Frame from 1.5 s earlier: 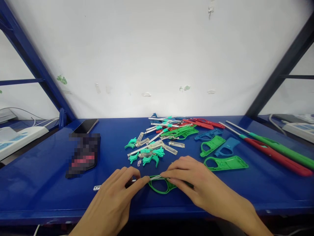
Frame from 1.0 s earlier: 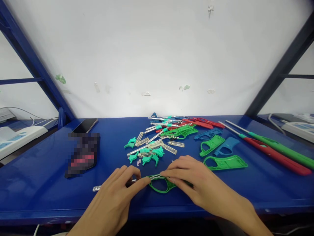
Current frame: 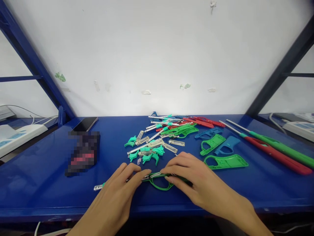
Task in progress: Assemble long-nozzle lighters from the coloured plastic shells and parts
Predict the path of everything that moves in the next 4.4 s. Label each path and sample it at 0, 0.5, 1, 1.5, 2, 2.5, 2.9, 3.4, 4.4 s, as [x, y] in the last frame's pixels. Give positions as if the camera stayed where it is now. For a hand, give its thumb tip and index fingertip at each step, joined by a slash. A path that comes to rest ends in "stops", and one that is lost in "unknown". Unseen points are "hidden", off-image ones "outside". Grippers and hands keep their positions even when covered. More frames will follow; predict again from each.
teal plastic trigger: [146, 158] [146, 158] [146, 158] [146, 158] [146, 158] [146, 158] [146, 158] [146, 158] [154, 172]
left hand: [130, 182]/[152, 175] [131, 182]/[153, 179] [133, 182]/[153, 177] [133, 182]/[151, 180] [133, 181]/[151, 177] [134, 182]/[152, 179] [133, 181]/[151, 178] [144, 169]/[148, 164] [155, 176]/[158, 164]
right hand: [168, 179]/[159, 178] [157, 179]/[151, 181] [165, 176]/[158, 172] [174, 175]/[169, 173] [172, 170]/[169, 173] [174, 170]/[170, 171] [175, 180]/[175, 179] [175, 179]/[174, 182] [175, 177]/[174, 178]

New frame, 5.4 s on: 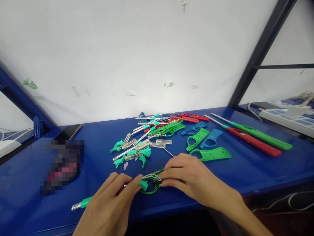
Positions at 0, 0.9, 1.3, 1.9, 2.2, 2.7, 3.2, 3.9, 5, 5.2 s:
teal plastic trigger: [143, 186] [152, 185] [154, 186] [153, 183] [154, 181] stops
left hand: [131, 187]/[145, 181] [140, 190]/[150, 186] [135, 194]/[150, 180] [138, 187]/[150, 179] [135, 185]/[150, 179] [136, 184]/[148, 177] [136, 181]/[150, 176] [137, 183]/[150, 176] [147, 199]/[154, 181] [145, 200]/[154, 183]
right hand: [160, 184]/[157, 182] [161, 184]/[160, 184] [161, 185]/[160, 182] [161, 185]/[158, 182] [161, 184]/[158, 182] [161, 184]/[158, 182] [161, 184]/[158, 182] [161, 184]/[158, 181] [164, 186]/[164, 187] [164, 184]/[163, 186]

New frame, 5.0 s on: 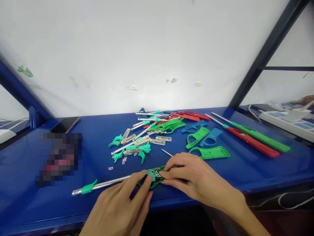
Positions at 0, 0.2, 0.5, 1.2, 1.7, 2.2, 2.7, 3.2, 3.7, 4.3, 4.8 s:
left hand: [145, 194]/[153, 176] [143, 195]/[153, 178] [141, 192]/[152, 177] [139, 194]/[154, 179] [140, 192]/[152, 176] [131, 184]/[143, 170] [122, 175]/[134, 174] [109, 180]/[138, 173] [109, 184]/[135, 177] [107, 188]/[137, 175] [117, 158]/[121, 162]
right hand: [163, 182]/[163, 183] [163, 180]/[161, 181] [161, 169]/[156, 168] [162, 170]/[156, 171] [163, 169]/[157, 170] [154, 179]/[152, 168] [154, 186]/[152, 170] [154, 186]/[149, 172] [154, 185]/[150, 172] [158, 157]/[157, 155] [155, 143]/[159, 142]

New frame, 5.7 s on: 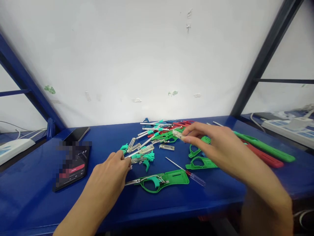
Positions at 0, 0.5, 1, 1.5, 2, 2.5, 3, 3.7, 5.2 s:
clear plastic fuel tank: [179, 135] [159, 155] [152, 155] [153, 156] [151, 155] [137, 156] [136, 157] [136, 158] [161, 166]
small metal lever clip: [130, 167] [133, 157] [138, 153] [136, 154] [138, 156] [131, 157] [131, 157] [131, 158] hidden
left hand: [123, 163]/[127, 170] [136, 154]/[130, 162] [139, 151]/[138, 152] [140, 151]/[132, 153] [141, 151]/[125, 160] [134, 152]/[108, 164] [134, 152]/[108, 167] [139, 151]/[111, 165] [148, 176]/[155, 184]
right hand: [182, 136]/[182, 138] [157, 159]/[158, 158] [151, 160]/[151, 163] [150, 161]/[151, 162] [150, 159]/[151, 159] [152, 156]/[138, 154] [148, 157]/[138, 153] [148, 158]/[140, 156] [163, 168]/[166, 174]

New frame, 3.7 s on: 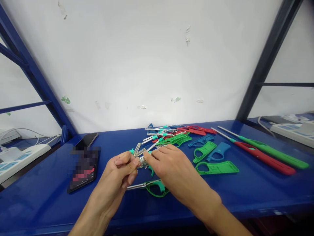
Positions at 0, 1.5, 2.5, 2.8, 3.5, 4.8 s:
green lighter shell half with metal nozzle: [159, 187] [164, 185] [165, 184] [165, 186] [162, 183] [164, 183]
clear plastic fuel tank: [143, 161] [166, 170] [166, 171] [168, 176] [172, 179] [171, 170]
left hand: [146, 155]/[121, 167] [155, 180]/[161, 188] [153, 179]/[158, 188] [153, 179]/[159, 190] [153, 174]/[160, 179] [156, 171]/[160, 175]
right hand: [154, 161]/[147, 160] [168, 172]/[172, 178] [168, 170]/[173, 175] [173, 174]/[175, 180] [171, 172]/[171, 175] [170, 174]/[171, 173]

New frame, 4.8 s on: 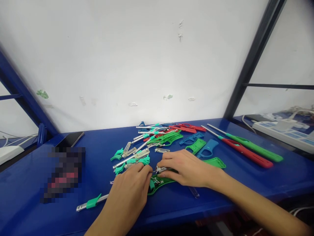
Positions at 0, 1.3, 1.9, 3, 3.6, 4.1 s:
left hand: [146, 172]/[150, 176] [150, 173]/[154, 176] [149, 174]/[154, 177] [151, 170]/[155, 173] [149, 172]/[154, 174] [153, 185]/[156, 175]

